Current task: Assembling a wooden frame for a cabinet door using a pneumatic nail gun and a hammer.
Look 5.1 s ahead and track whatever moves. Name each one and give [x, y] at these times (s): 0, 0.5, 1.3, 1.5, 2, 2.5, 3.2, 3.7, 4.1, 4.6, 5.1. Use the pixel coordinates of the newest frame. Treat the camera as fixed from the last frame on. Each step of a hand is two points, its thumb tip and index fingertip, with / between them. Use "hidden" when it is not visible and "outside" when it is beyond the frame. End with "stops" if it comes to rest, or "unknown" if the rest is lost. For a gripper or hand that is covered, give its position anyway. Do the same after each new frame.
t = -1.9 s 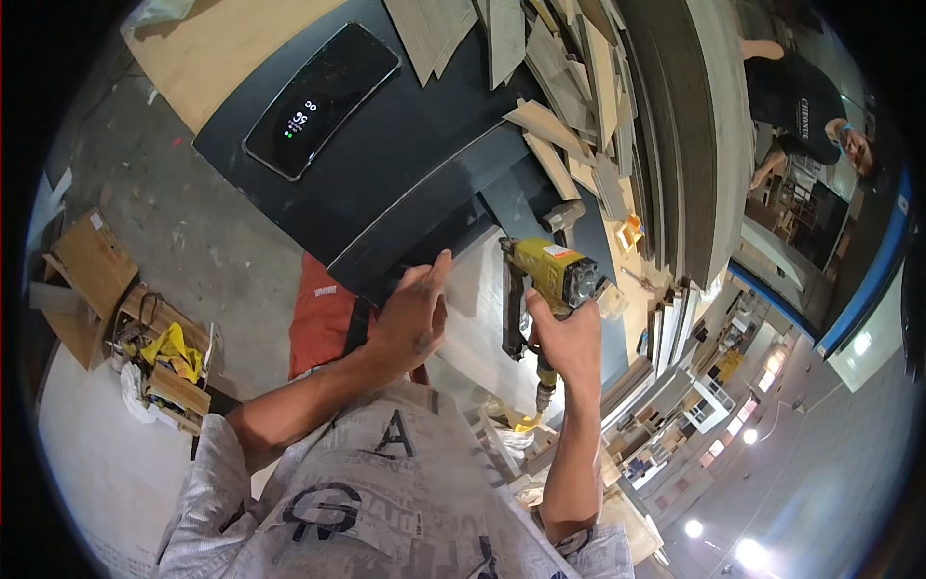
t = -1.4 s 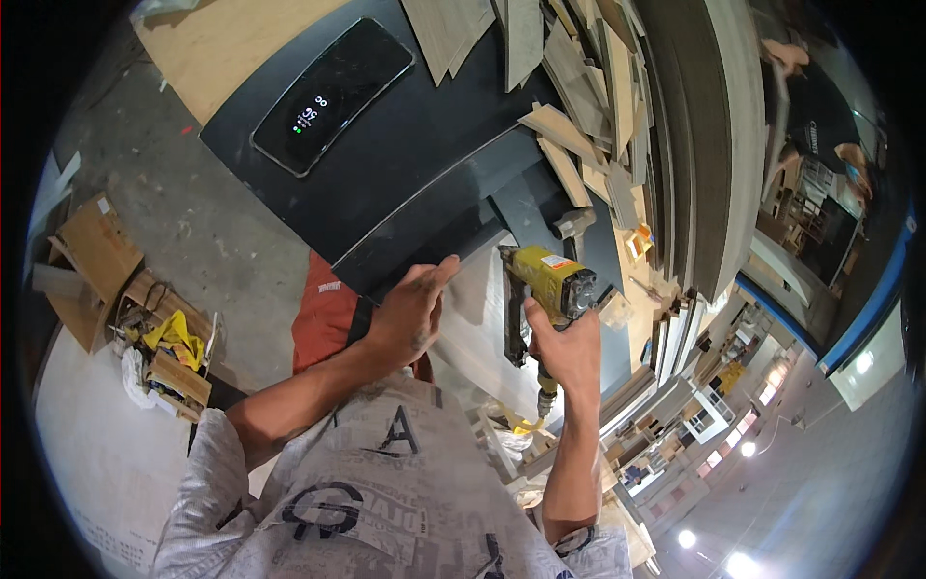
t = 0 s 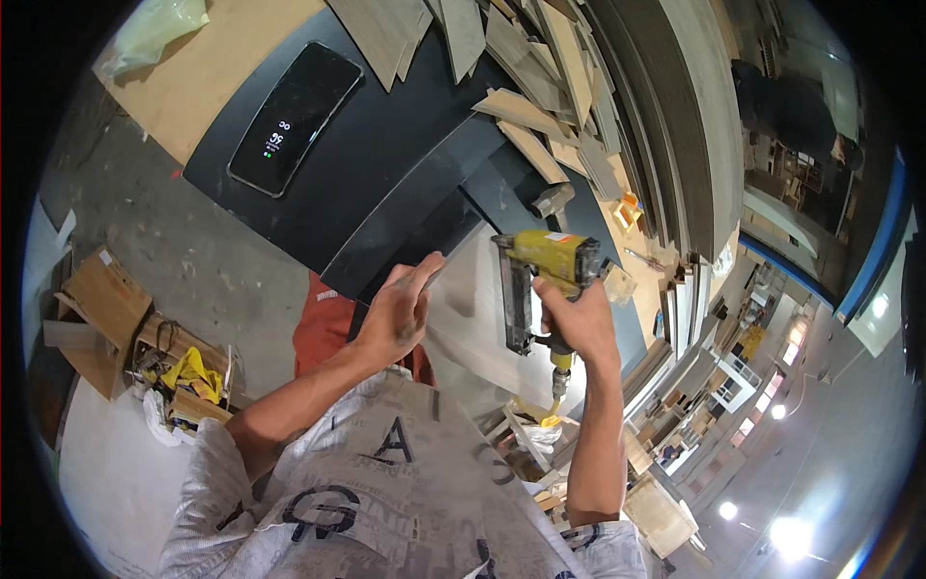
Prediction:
yellow pneumatic nail gun: [550, 282] [552, 274] [552, 387] [571, 424] [598, 388] [603, 381] [603, 381] [603, 381] [602, 371] [606, 381] [598, 376]
grey wooden cabinet door: [485, 318] [488, 315] [485, 304] [491, 311] [485, 322] [470, 301] [478, 324] [472, 294] [477, 291] [479, 297] [486, 295]
left hand: [426, 292]/[438, 250] [452, 269]/[462, 217] [466, 258]/[497, 230] [463, 259]/[479, 227] [481, 255]/[471, 232] [435, 232]/[394, 219] [348, 249]/[326, 223] [401, 202]/[374, 168] [370, 212]/[345, 173] [384, 223]/[356, 183] [359, 295]/[329, 272]
right hand: [534, 282]/[542, 284] [540, 276]/[541, 273] [542, 384]/[544, 375] [566, 418]/[573, 410] [605, 386]/[613, 387] [587, 363]/[591, 370] [565, 424]/[560, 407] [572, 370]/[584, 371] [584, 369]/[599, 370] [592, 375]/[605, 381] [570, 389]/[578, 398]

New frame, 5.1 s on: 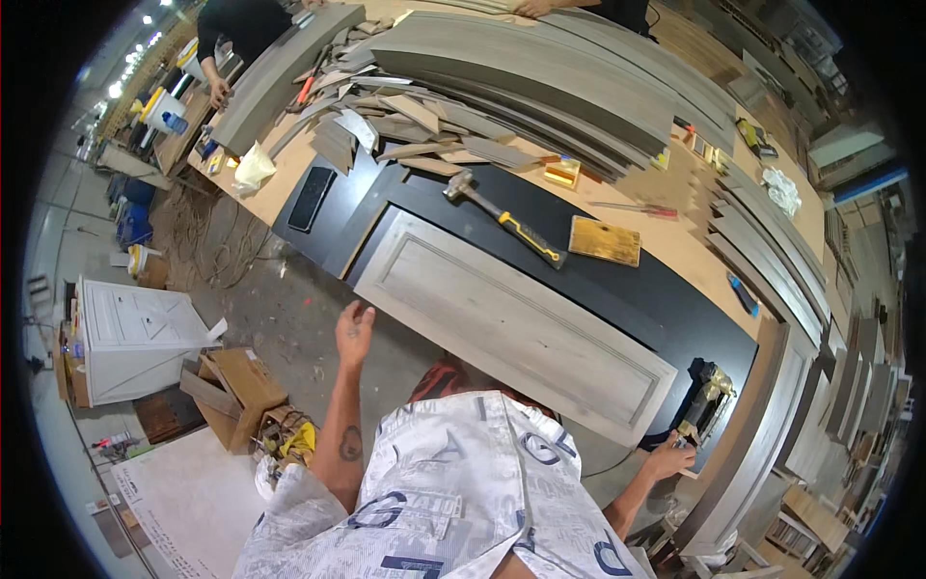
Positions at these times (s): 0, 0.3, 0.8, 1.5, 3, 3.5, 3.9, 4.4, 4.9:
hammer with yellow and black handle: [503, 219] [503, 219] [503, 219] [503, 219] [454, 297] [430, 308] [442, 315] [432, 304] [432, 304]
left hand: [370, 311]/[356, 301] [371, 318]/[368, 314] [358, 306]/[354, 303] [368, 310]/[375, 311] [377, 310]/[377, 301] [378, 307]/[376, 297] [379, 309]/[378, 299] [375, 306]/[372, 297] [373, 304]/[371, 294]
right hand: [674, 432]/[690, 443] [678, 433]/[684, 440] [677, 396]/[689, 399] [434, 262]/[448, 235] [459, 308]/[461, 296] [438, 319]/[444, 312] [439, 318]/[443, 310] [432, 312]/[438, 303] [428, 308]/[437, 304]

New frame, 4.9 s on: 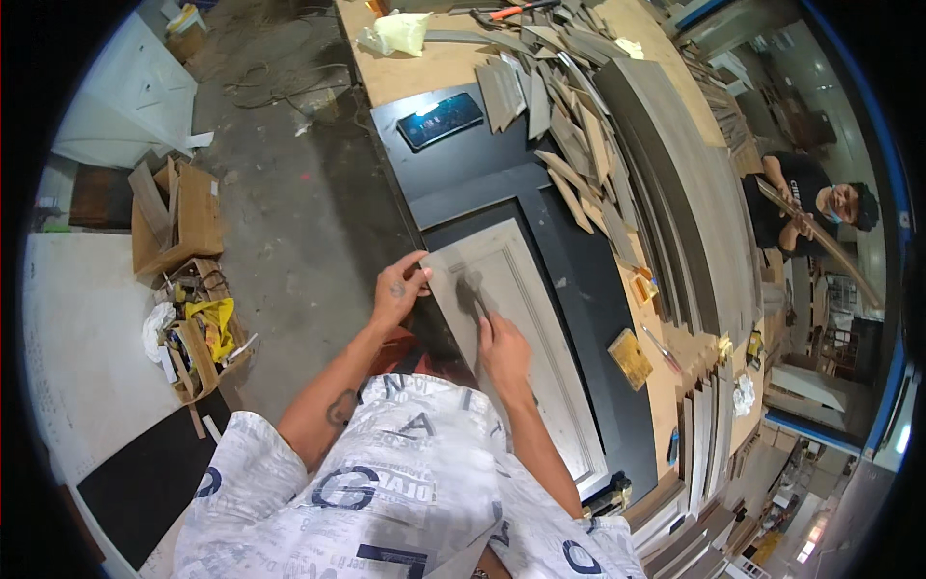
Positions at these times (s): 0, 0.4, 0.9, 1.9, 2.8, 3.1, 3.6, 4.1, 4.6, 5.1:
grey wooden cabinet door: [521, 350] [527, 359] [532, 372] [519, 351] [516, 348] [518, 358] [529, 363] [532, 375] [541, 366] [532, 378]
hammer with yellow and black handle: [489, 318] [489, 317] [486, 325] [544, 291] [555, 222] [525, 343] [494, 358] [495, 360] [500, 354] [496, 364]
left hand: [430, 272]/[428, 256] [427, 269]/[431, 247] [454, 242]/[467, 215] [492, 271]/[487, 235] [496, 270]/[495, 238] [501, 255]/[513, 228] [448, 258]/[455, 237] [437, 263]/[438, 252] [510, 258]/[511, 233] [514, 243]/[522, 216]
right hand: [484, 319]/[489, 319] [481, 313]/[487, 316] [477, 312]/[481, 314] [531, 283]/[537, 288] [541, 219]/[545, 209] [519, 336]/[529, 327] [487, 352]/[501, 343] [491, 350]/[505, 344] [493, 351]/[504, 349] [491, 356]/[500, 355]

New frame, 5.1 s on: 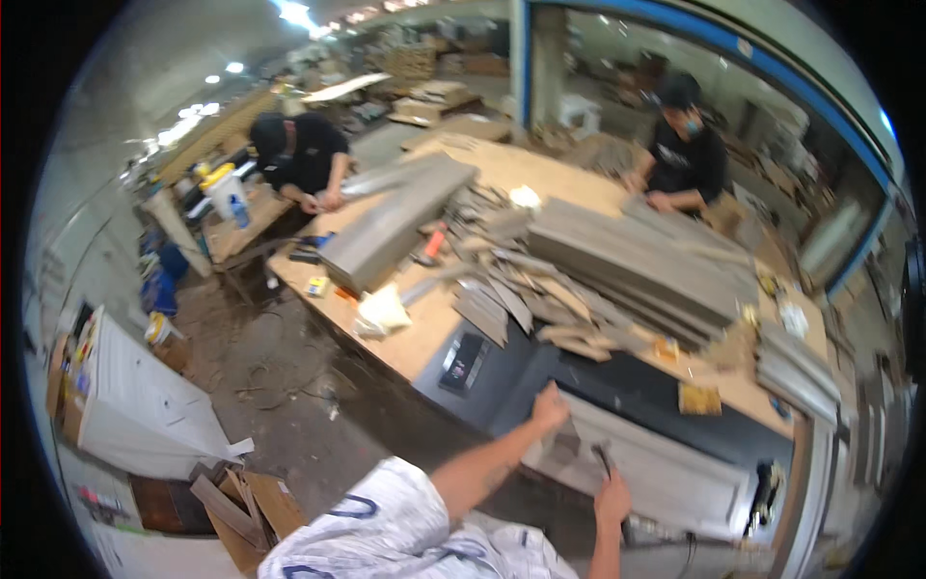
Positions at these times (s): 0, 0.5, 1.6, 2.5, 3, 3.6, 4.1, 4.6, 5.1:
hammer with yellow and black handle: [613, 485] [571, 469] [579, 499] [579, 501] [579, 501] [579, 505] [567, 560] outside outside
left hand: [566, 404]/[557, 382] [549, 411]/[548, 383] [565, 422]/[568, 395] [582, 415]/[584, 398] [582, 414]/[583, 400] [581, 413]/[583, 398] [543, 442]/[533, 424] [532, 473]/[554, 460] [529, 470]/[554, 451]
right hand: [606, 483]/[611, 478] [572, 451]/[567, 458] [573, 492]/[574, 489] [554, 501]/[560, 495] [553, 503]/[560, 496] [555, 504]/[562, 498] [546, 548]/[558, 542] [542, 563]/[552, 561] [532, 572]/[542, 571]

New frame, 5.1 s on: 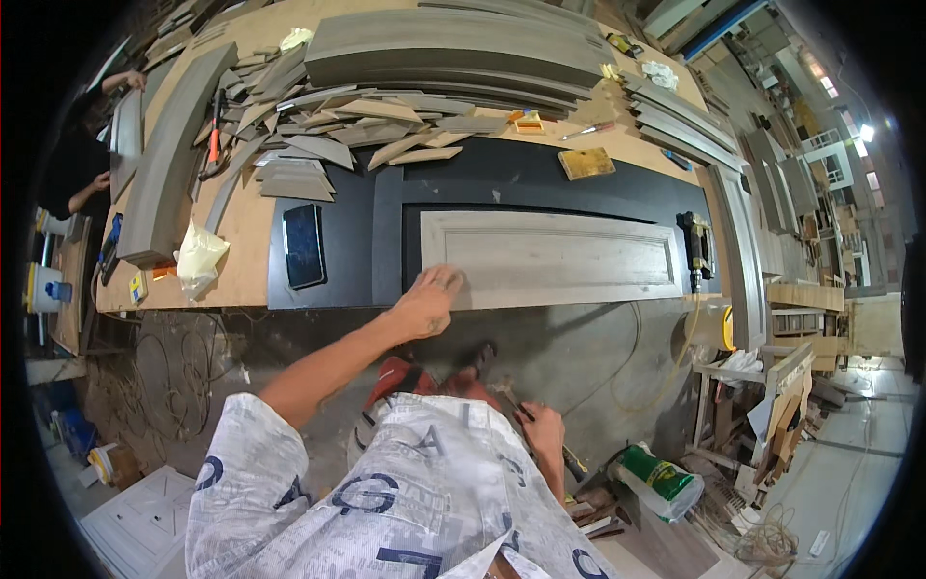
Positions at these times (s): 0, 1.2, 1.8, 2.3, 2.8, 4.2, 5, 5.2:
grey wooden cabinet door: [557, 261] [557, 260] [569, 263] [589, 268] [593, 266] [576, 283] [592, 274] [589, 271]
hammer with yellow and black handle: [538, 427] [663, 376] [671, 351] [679, 341] [652, 325] [675, 277] [655, 254] [659, 251]
left hand: [442, 314]/[456, 280] [497, 209]/[501, 182] [628, 246]/[634, 227] [650, 282]/[655, 288] [659, 254]/[660, 250] [662, 266]/[660, 266] stops
right hand: [517, 413]/[525, 404] [658, 368]/[657, 372] [668, 343]/[666, 355] [679, 333]/[675, 334] [648, 315]/[651, 310] [672, 255]/[669, 263] [653, 256]/[662, 254] [659, 256]/[666, 252]

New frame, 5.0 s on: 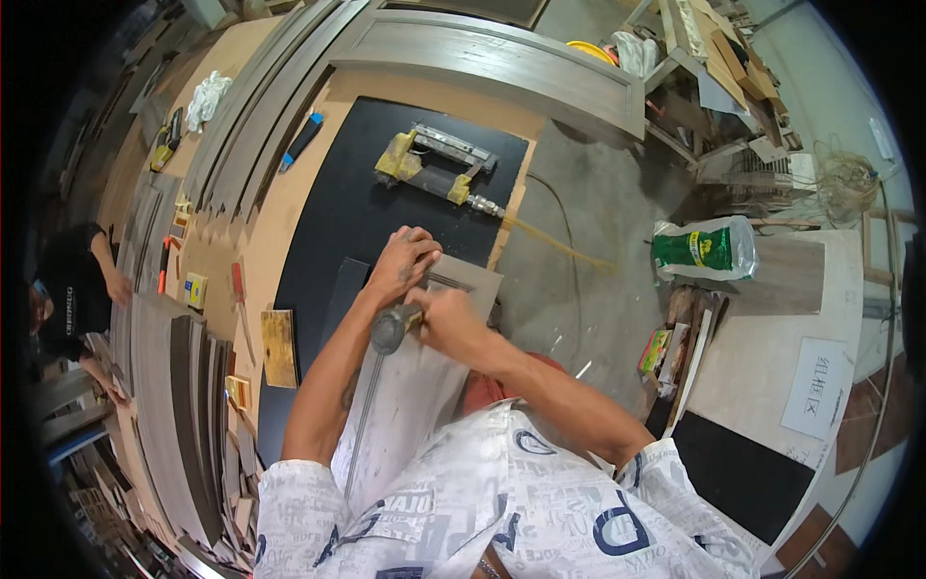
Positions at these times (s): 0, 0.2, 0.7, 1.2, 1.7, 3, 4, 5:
grey wooden cabinet door: [414, 373] [409, 373] [400, 385] [410, 412] [308, 461] [379, 434] [380, 444] [371, 442]
hammer with yellow and black handle: [405, 321] [403, 314] [587, 317] [534, 302] [535, 268] [349, 416] [396, 462] [370, 455]
left hand: [436, 256]/[437, 253] [433, 258]/[433, 255] [412, 312]/[379, 291] [423, 319]/[400, 301] [240, 575]/[234, 551] [397, 497]/[418, 495] [363, 501]/[355, 506] [370, 505]/[363, 506]
right hand: [408, 325]/[409, 308] [411, 316]/[408, 299] [560, 307]/[570, 308] [519, 314]/[521, 314] [510, 286]/[513, 286] [319, 425]/[340, 415] [395, 471]/[387, 459] [379, 455]/[364, 450]

